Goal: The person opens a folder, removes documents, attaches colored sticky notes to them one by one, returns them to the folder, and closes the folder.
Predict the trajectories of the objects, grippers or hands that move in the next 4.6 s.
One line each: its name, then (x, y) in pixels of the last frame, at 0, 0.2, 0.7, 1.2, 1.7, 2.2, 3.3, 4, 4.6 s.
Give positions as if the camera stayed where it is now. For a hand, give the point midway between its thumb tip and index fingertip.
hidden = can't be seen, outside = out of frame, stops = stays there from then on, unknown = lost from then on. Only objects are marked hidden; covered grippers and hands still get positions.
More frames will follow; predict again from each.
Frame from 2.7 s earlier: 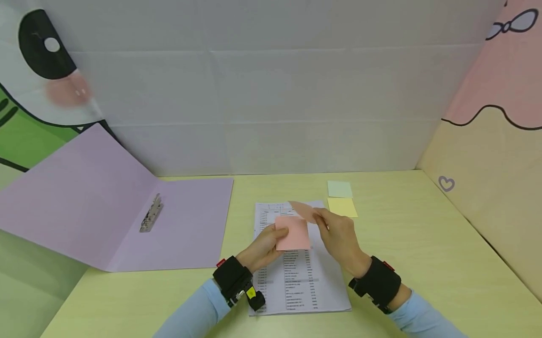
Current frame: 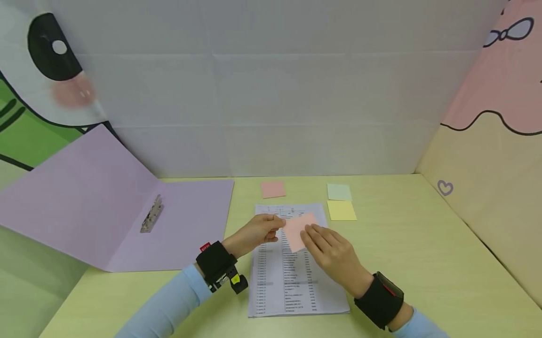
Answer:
single pink sticky note: (299, 232) (297, 234) (302, 243) (299, 253) (284, 257) (283, 244) stops
left hand: (275, 227) (274, 227) (276, 232) (275, 239) (264, 243) (262, 233) stops
right hand: (299, 235) (296, 239) (302, 222) (300, 234) (289, 241) (287, 236) (286, 235) stops

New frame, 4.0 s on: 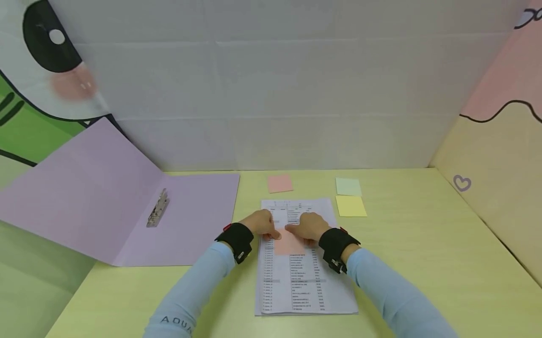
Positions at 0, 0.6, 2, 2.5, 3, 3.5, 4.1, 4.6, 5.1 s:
left hand: (269, 235) (268, 235) (268, 234) (267, 234) (267, 234) (267, 234) (267, 234) (267, 232) (280, 275)
right hand: (287, 232) (290, 233) (278, 225) (271, 225) (276, 230) (290, 233) (300, 232) (303, 231) (339, 228)

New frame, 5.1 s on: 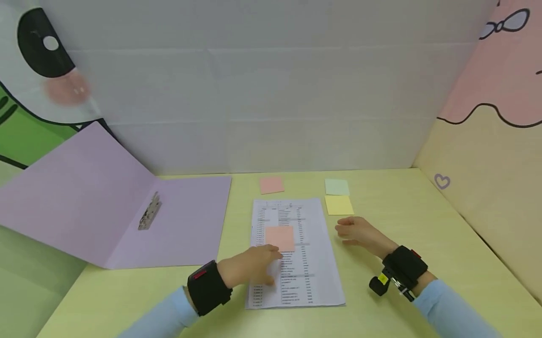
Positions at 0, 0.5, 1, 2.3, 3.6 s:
printed white first page of document: (294, 252) (294, 252) (294, 252) (288, 246) (264, 223)
left hand: (271, 271) (276, 298) (276, 294) (292, 278) (242, 232)
right hand: (328, 225) (321, 243) (317, 267) (322, 260) (322, 270)

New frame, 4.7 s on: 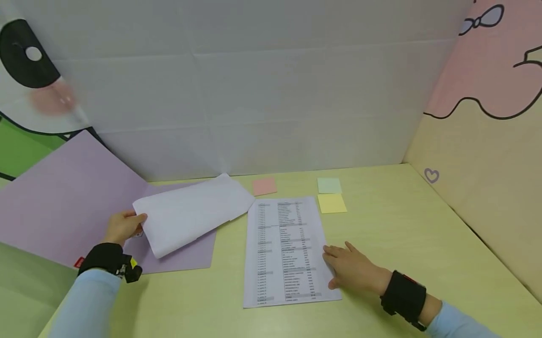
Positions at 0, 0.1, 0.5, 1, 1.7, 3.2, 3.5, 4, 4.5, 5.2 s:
yellow sticky note pad: (332, 204) (332, 204) (332, 204) (332, 204) (332, 204) (330, 202) (333, 196) (298, 213) (283, 232) (281, 233)

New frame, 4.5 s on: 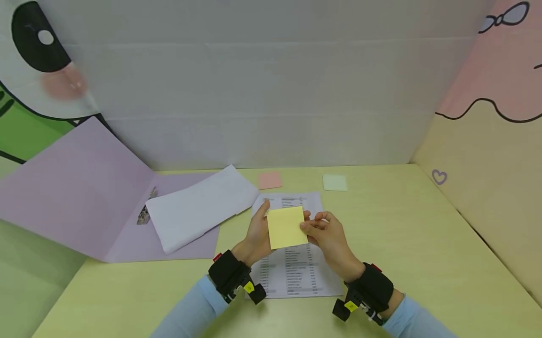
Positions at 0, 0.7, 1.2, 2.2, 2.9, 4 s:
yellow sticky note pad: (287, 227) (284, 229) (282, 226) (284, 228) (285, 238) (289, 242)
left hand: (275, 204) (276, 207) (280, 204) (282, 205) (280, 209) (288, 224)
right hand: (300, 222) (291, 226) (273, 236) (276, 239) (282, 234) (287, 228)

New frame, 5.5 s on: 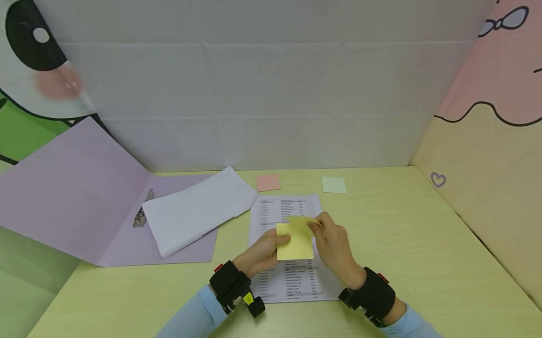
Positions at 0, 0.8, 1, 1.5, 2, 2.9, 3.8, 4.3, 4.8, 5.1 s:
yellow sticky note pad: (294, 243) (295, 243) (296, 242) (297, 204) (291, 188) (290, 178) stops
single yellow sticky note: (302, 224) (312, 220) (315, 219) (325, 214) (340, 216) (342, 219) (315, 235) (306, 249) (304, 277) (303, 278)
left hand: (287, 229) (288, 229) (288, 229) (287, 199) (285, 189) (284, 182) (295, 233) (283, 244) (280, 264) (278, 266)
right hand: (302, 226) (312, 222) (315, 220) (326, 219) (338, 222) (338, 224) (317, 237) (304, 257) (302, 256) (303, 260)

